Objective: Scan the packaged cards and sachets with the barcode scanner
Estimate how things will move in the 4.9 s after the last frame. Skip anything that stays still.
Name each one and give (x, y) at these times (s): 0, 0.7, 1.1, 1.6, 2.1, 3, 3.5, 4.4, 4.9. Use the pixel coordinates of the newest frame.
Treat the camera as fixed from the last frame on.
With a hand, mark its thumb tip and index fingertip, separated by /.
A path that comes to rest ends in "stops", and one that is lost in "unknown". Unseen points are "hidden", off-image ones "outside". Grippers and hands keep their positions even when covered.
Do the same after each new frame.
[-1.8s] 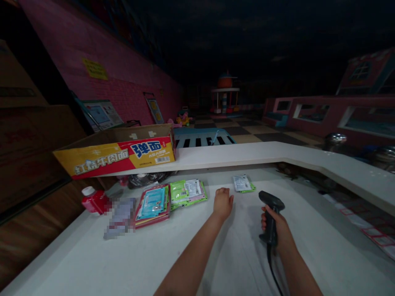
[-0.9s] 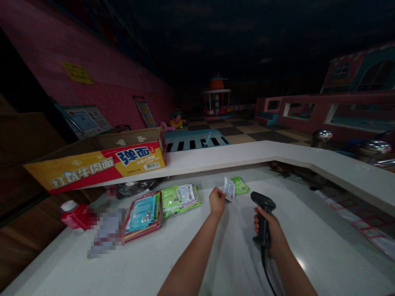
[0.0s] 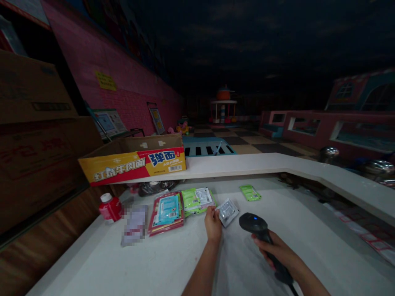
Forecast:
black handheld barcode scanner: (262, 236) (264, 247) (265, 229) (268, 224) (272, 224) (285, 220) (284, 219) (284, 222) (262, 226)
white printed sachet: (227, 212) (229, 211) (228, 212) (205, 196) (201, 197) stops
small green sachet: (250, 192) (250, 192) (250, 192) (250, 192) (250, 192) (250, 192) (245, 191) (234, 204) (216, 204)
left hand: (218, 209)/(218, 212) (218, 210)/(219, 211) (218, 210)/(218, 212) (200, 200)/(197, 204) (194, 200)/(193, 201) (253, 199)/(254, 194) (254, 201)/(252, 194) (233, 210)/(231, 206) (214, 212)/(215, 212)
right hand: (254, 238)/(253, 237) (252, 249)/(257, 252) (254, 227)/(257, 229) (262, 218)/(259, 222) (267, 219)/(263, 222) (281, 212)/(278, 215) (280, 212)/(278, 216) (278, 215)/(276, 217) (253, 224)/(255, 226)

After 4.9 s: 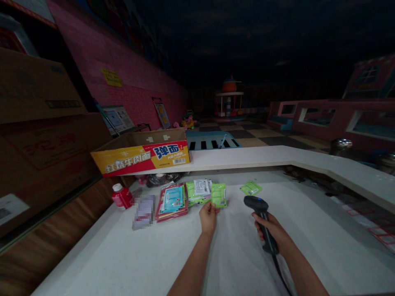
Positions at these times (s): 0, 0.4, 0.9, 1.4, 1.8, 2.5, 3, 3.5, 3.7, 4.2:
black handheld barcode scanner: (262, 216) (260, 227) (261, 227) (271, 216) (273, 217) (272, 218) (273, 215) (279, 212) stops
small green sachet: (218, 195) (217, 195) (217, 195) (205, 190) (195, 188) (194, 186) stops
small green sachet: (251, 188) (251, 188) (251, 188) (251, 188) (251, 188) (251, 188) (251, 188) (251, 188) (252, 185) (238, 193)
left hand: (216, 202)/(217, 202) (214, 203)/(216, 202) (215, 202)/(215, 202) (203, 197)/(202, 198) (193, 188)/(194, 189) (205, 198)/(202, 189) (214, 197)/(213, 188) (245, 191)/(245, 189) (250, 190)/(244, 185) (236, 199)/(233, 196)
right hand: (252, 214)/(255, 216) (248, 228)/(251, 231) (250, 227)/(252, 230) (266, 211)/(262, 214) (268, 212)/(264, 215) (268, 213)/(264, 215) (269, 211)/(265, 213) (275, 206)/(272, 209) stops

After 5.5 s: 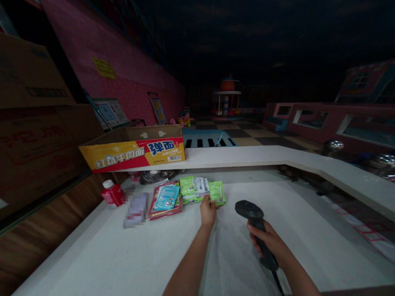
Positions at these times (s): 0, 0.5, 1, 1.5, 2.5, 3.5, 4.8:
black handheld barcode scanner: (256, 224) (250, 212) (252, 213) (252, 213) (252, 213) (258, 228) (273, 206)
small green sachet: (217, 193) (204, 193) (192, 183) (194, 185) (195, 182) (219, 193) (234, 192)
left hand: (217, 200)/(215, 198) (199, 196)/(197, 198) (188, 186)/(187, 185) (188, 188)/(185, 186) (198, 187)/(196, 187) (217, 200)/(215, 203) (240, 208)/(237, 199)
right hand: (246, 224)/(249, 227) (244, 209)/(243, 211) (249, 208)/(244, 211) (249, 208)/(245, 211) (249, 207)/(245, 209) (246, 228)/(250, 231) (271, 201)/(264, 202)

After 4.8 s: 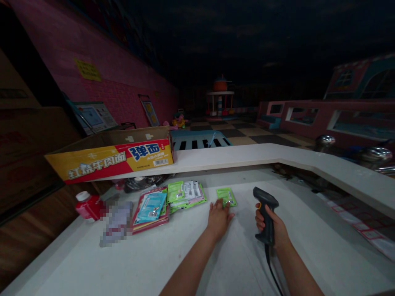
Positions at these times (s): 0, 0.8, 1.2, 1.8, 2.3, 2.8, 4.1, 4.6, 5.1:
black handheld barcode scanner: (267, 210) (270, 209) (262, 215) (264, 218) (264, 217) (254, 219) (252, 218) (265, 210) (266, 208)
small green sachet: (226, 197) (242, 190) stops
small blue sachet: (152, 206) (152, 206) (152, 206) (156, 205) (166, 197) (207, 200) (204, 200) (213, 202) (225, 193)
left hand: (233, 214)/(230, 203) (240, 204)/(237, 195) (196, 197)/(195, 191) (158, 211)/(150, 203) (164, 199)/(164, 199) (205, 205)/(203, 205) (203, 204)/(201, 205) (212, 202)/(208, 208) (222, 196)/(222, 193)
right hand: (264, 205)/(257, 206) (268, 203)/(263, 205) (261, 211)/(254, 212) (261, 214)/(256, 214) (261, 213)/(255, 213) (249, 215)/(245, 216) (243, 217)/(244, 217) (260, 204)/(257, 207) (262, 201)/(258, 204)

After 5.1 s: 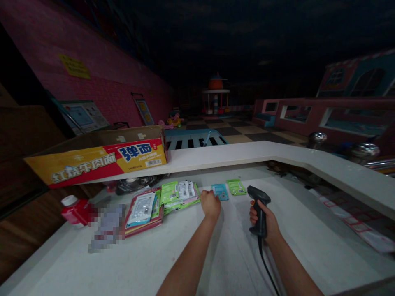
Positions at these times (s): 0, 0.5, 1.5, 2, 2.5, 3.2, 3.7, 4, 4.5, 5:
black handheld barcode scanner: (260, 206) (260, 206) (252, 218) (253, 218) (252, 219) (245, 223) (246, 227) (245, 227) (260, 210) (261, 208)
white printed sachet: (141, 208) (141, 208) (141, 208) (141, 211) (163, 197) (208, 202) (208, 203) (208, 203) (206, 201) (221, 191)
left hand: (217, 196)/(217, 192) (234, 202)/(232, 193) (153, 211)/(151, 204) (148, 215)/(130, 207) (165, 204)/(162, 201) (201, 204)/(202, 202) (201, 205)/(202, 201) (201, 205)/(203, 201) (202, 202)/(202, 203) (220, 195)/(216, 198)
right hand: (256, 200)/(252, 203) (257, 199)/(254, 203) (248, 213)/(243, 214) (249, 215)/(243, 215) (248, 214)/(243, 215) (240, 225)/(238, 224) (239, 234)/(239, 232) (239, 234)/(238, 230) (255, 206)/(250, 207) (258, 202)/(254, 204)

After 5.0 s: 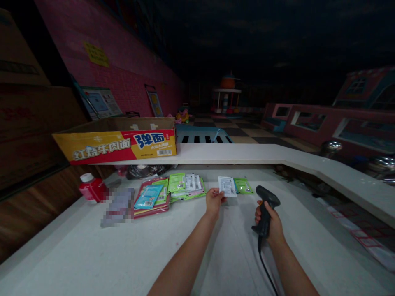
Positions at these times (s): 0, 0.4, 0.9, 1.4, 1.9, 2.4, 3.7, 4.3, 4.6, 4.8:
black handheld barcode scanner: (266, 207) (270, 206) (270, 207) (270, 207) (268, 210) (268, 211) (246, 222) (252, 215) (263, 209) (263, 208)
small green sachet: (177, 183) (177, 183) (177, 183) (177, 183) (177, 183) (177, 180) (194, 192) (194, 192) (204, 192) (220, 187)
white printed sachet: (227, 186) (240, 182) stops
left hand: (226, 190)/(221, 192) (239, 184)/(237, 185) (244, 200)/(245, 191) (237, 196)/(232, 188) (217, 192)/(214, 184) (182, 186)/(170, 178) (193, 196)/(191, 193) (192, 196)/(191, 194) (203, 195)/(201, 193) (220, 190)/(217, 190)
right hand: (264, 201)/(259, 203) (268, 199)/(263, 202) (270, 199)/(264, 201) (268, 199)/(263, 201) (266, 202)/(261, 204) (265, 204)/(261, 206) (240, 224)/(238, 223) (247, 212)/(243, 213) (258, 203)/(255, 205) (260, 202)/(256, 205)

